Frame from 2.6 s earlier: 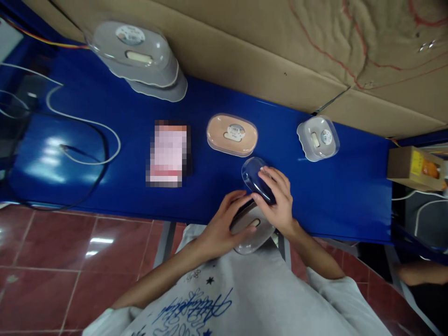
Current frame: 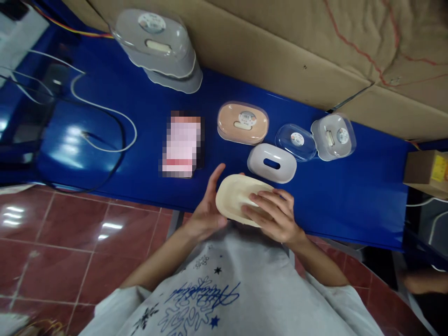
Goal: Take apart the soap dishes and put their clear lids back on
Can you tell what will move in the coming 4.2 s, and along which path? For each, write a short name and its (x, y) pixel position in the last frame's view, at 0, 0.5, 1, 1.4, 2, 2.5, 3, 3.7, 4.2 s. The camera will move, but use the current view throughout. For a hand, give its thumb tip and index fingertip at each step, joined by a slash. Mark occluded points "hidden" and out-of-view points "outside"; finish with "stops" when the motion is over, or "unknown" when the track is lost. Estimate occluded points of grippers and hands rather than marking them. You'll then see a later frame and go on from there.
clear lid with sticker: (296, 142) (296, 142) (296, 142) (290, 145) (257, 176) (255, 178) (254, 179) (257, 179) (269, 178)
gray slotted soap dish shell: (272, 163) (269, 159) (245, 180) (246, 187) (250, 183) (251, 181) (251, 181) (253, 182) (266, 184)
cream soap dish tray: (244, 200) (230, 185) (245, 181) (246, 185) (253, 183) (251, 179) (252, 180) (254, 181) hidden
left hand: (233, 216)/(229, 169) (215, 179)/(226, 167) (226, 176)/(239, 169) (228, 180)/(238, 168) (233, 176)/(248, 173) (228, 171)/(250, 170) (232, 169)/(252, 167) (237, 172)/(246, 160) (248, 182)/(245, 157)
right hand: (250, 217)/(238, 213) (270, 184)/(264, 169) (255, 205)/(245, 188) (280, 164)/(289, 138) (263, 201)/(263, 168) (257, 205)/(256, 174) (252, 208)/(258, 171) (256, 201)/(261, 173) (258, 184)/(260, 160)

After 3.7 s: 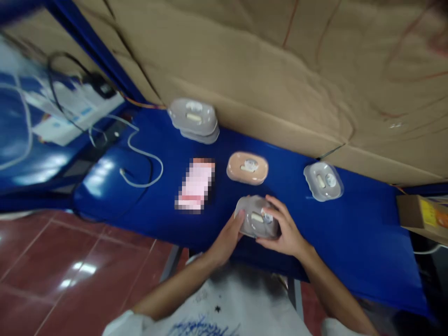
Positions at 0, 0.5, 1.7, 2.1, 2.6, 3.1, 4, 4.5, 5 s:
clear lid with sticker: (260, 216) (266, 209) (278, 195) (289, 169) stops
gray slotted soap dish shell: (256, 218) (269, 224) (285, 221) (290, 185) stops
cream soap dish tray: (257, 217) hidden hidden (287, 173) stops
clear lid with sticker: (326, 180) (326, 180) (326, 180) (324, 178) (278, 210) (276, 195) (274, 196) (284, 184) (284, 184)
gray slotted soap dish shell: (321, 183) (321, 183) (321, 183) (318, 181) (274, 215) (264, 227) (267, 235) (262, 219) (274, 215)
cream soap dish tray: (321, 182) (321, 182) hidden hidden (273, 211) (264, 225) (268, 232) (263, 219) (256, 229)
left hand: (242, 208)/(249, 198) (251, 218)/(249, 194) (264, 221)/(279, 208) (264, 219)/(269, 210) (264, 234)/(260, 181) (250, 247)/(262, 208) (250, 250)/(268, 211) (253, 237)/(259, 195) (244, 242)/(256, 202)
right hand: (258, 238)/(262, 210) (260, 221)/(262, 198) (302, 194)/(301, 181) (315, 187)/(330, 176) (278, 232)/(288, 205) (278, 213)/(280, 192) (277, 213)/(271, 197) (257, 246)/(256, 208) (269, 233)/(265, 206)

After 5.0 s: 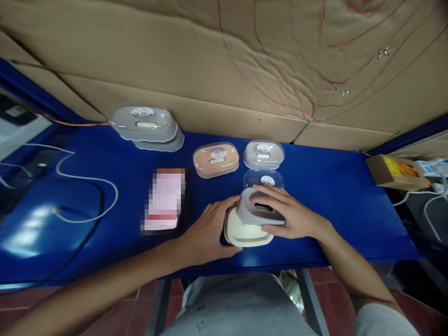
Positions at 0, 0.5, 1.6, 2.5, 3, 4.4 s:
clear lid with sticker: (263, 181) (263, 181) (263, 181) (263, 181) (260, 172) (234, 199)
gray slotted soap dish shell: (262, 207) (256, 198) (255, 195) (237, 202) stops
cream soap dish tray: (249, 230) (250, 237) (209, 186) (237, 201) (235, 202) (239, 202)
left hand: (238, 248)/(240, 200) (243, 260)/(244, 228) (182, 174)/(201, 168) (224, 199)/(236, 199) (218, 189)/(234, 192) (222, 189)/(242, 198)
right hand: (262, 229)/(250, 201) (255, 253)/(253, 223) (262, 212)/(256, 202) (255, 221)/(238, 216) (266, 187)/(266, 166) (254, 219)/(250, 192)

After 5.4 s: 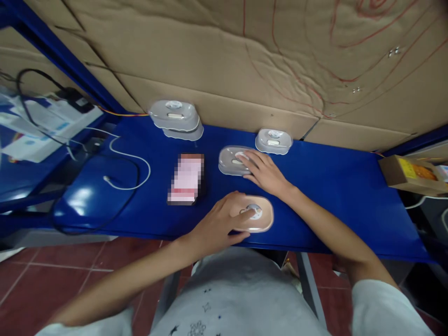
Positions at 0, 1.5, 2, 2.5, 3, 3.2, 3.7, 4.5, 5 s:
clear lid with sticker: (238, 159) (235, 144) stops
gray slotted soap dish shell: (237, 163) (234, 148) stops
cream soap dish tray: (237, 162) (235, 147) stops
clear lid with sticker: (253, 212) (279, 165) (279, 165) (279, 165) (278, 164) (276, 167) (257, 185) (255, 192) (256, 192)
peach slotted soap dish shell: (251, 216) (268, 195) (273, 188) (261, 191) (245, 201) (249, 205) (251, 196) stops
cream soap dish tray: (247, 213) (254, 229) (245, 215) (237, 214) (246, 201) (250, 206) (252, 196) (256, 196) (257, 196)
left hand: (245, 230)/(256, 213) (240, 245)/(241, 211) (235, 223)/(224, 194) (213, 197)/(233, 196) (232, 195)/(237, 189) (230, 195)/(239, 193) (233, 188)/(253, 186) (236, 190)/(244, 179) (236, 189)/(244, 179)
right hand: (245, 175)/(237, 155) (268, 212)/(261, 192) (249, 243)/(236, 231) (264, 213)/(256, 197) (274, 184)/(271, 163) (275, 180)/(273, 162) (261, 215)/(257, 192) (262, 220)/(253, 204) (262, 220)/(254, 208)

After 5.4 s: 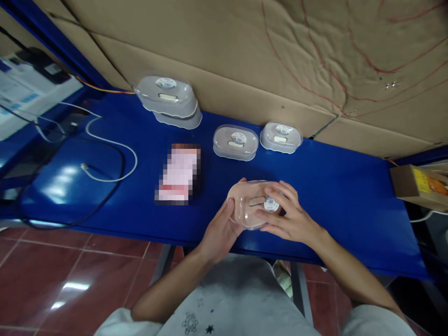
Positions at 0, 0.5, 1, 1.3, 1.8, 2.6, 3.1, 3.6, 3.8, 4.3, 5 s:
clear lid with sticker: (282, 134) (282, 134) (288, 139) (317, 182) (260, 191) (269, 160) stops
gray slotted soap dish shell: (281, 140) (281, 140) (286, 145) (314, 187) (259, 200) (256, 200) (270, 189) (270, 185) (270, 185) (278, 182) (247, 194)
cream soap dish tray: (280, 139) (280, 139) (287, 145) (314, 186) (258, 197) (252, 218) (249, 231) (251, 219) (252, 214) (226, 164) (248, 195)
clear lid with sticker: (257, 203) (265, 182) (266, 170) (277, 154) (283, 135) stops
peach slotted soap dish shell: (252, 203) (262, 186) (264, 174) (275, 158) (281, 140) stops
cream soap dish tray: (255, 202) (260, 187) (264, 173) (275, 157) (280, 140) stops
left hand: (234, 195)/(243, 181) (243, 198)/(236, 173) (266, 220)/(275, 199) (280, 199)/(284, 179) (254, 218)/(251, 166) (250, 224)/(247, 173) (235, 245)/(250, 216) (243, 239)/(243, 189) (242, 213)/(248, 184) (215, 157)/(222, 149) (238, 184)/(243, 175)
right hand: (260, 226)/(253, 215) (265, 204)/(261, 185) (289, 160)/(291, 142) (313, 200)/(318, 185) (266, 212)/(263, 194) (260, 225)/(252, 202) (270, 208)/(263, 192) (264, 240)/(255, 238) (261, 235)/(253, 234) (281, 207)/(282, 192) (263, 220)/(258, 197)

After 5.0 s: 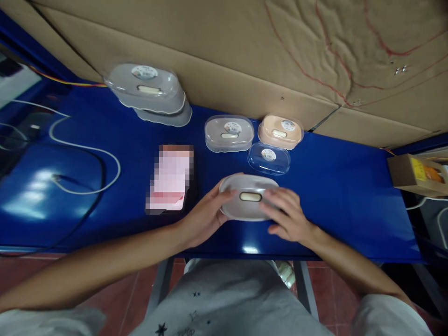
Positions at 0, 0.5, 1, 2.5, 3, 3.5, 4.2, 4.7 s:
clear lid with sticker: (269, 158) (276, 169) (251, 200) (254, 157) (256, 161) stops
gray slotted soap dish shell: (249, 197) (243, 194) (248, 202) (309, 177) stops
cream soap dish tray: (250, 197) (244, 194) (247, 200) (308, 176) stops
gray slotted soap dish shell: (229, 136) (229, 136) (229, 136) (252, 192) (257, 193) (253, 179) (258, 187) (251, 173)
cream soap dish tray: (230, 135) (230, 135) (230, 135) (252, 192) (257, 193) hidden hidden (245, 212)
left hand: (239, 188)/(243, 176) (233, 180)/(239, 180) (236, 183)/(248, 183) (249, 171)/(242, 147) (260, 222)/(265, 189) (257, 183)/(250, 178) (262, 185)/(255, 183) (251, 196)/(253, 180)
right hand: (267, 224)/(261, 201) (276, 189)/(278, 167) (259, 227)/(253, 208) (260, 217)/(251, 206) (265, 218)/(260, 210) (270, 206)/(261, 197) (282, 203)/(283, 199) (264, 227)/(255, 222)

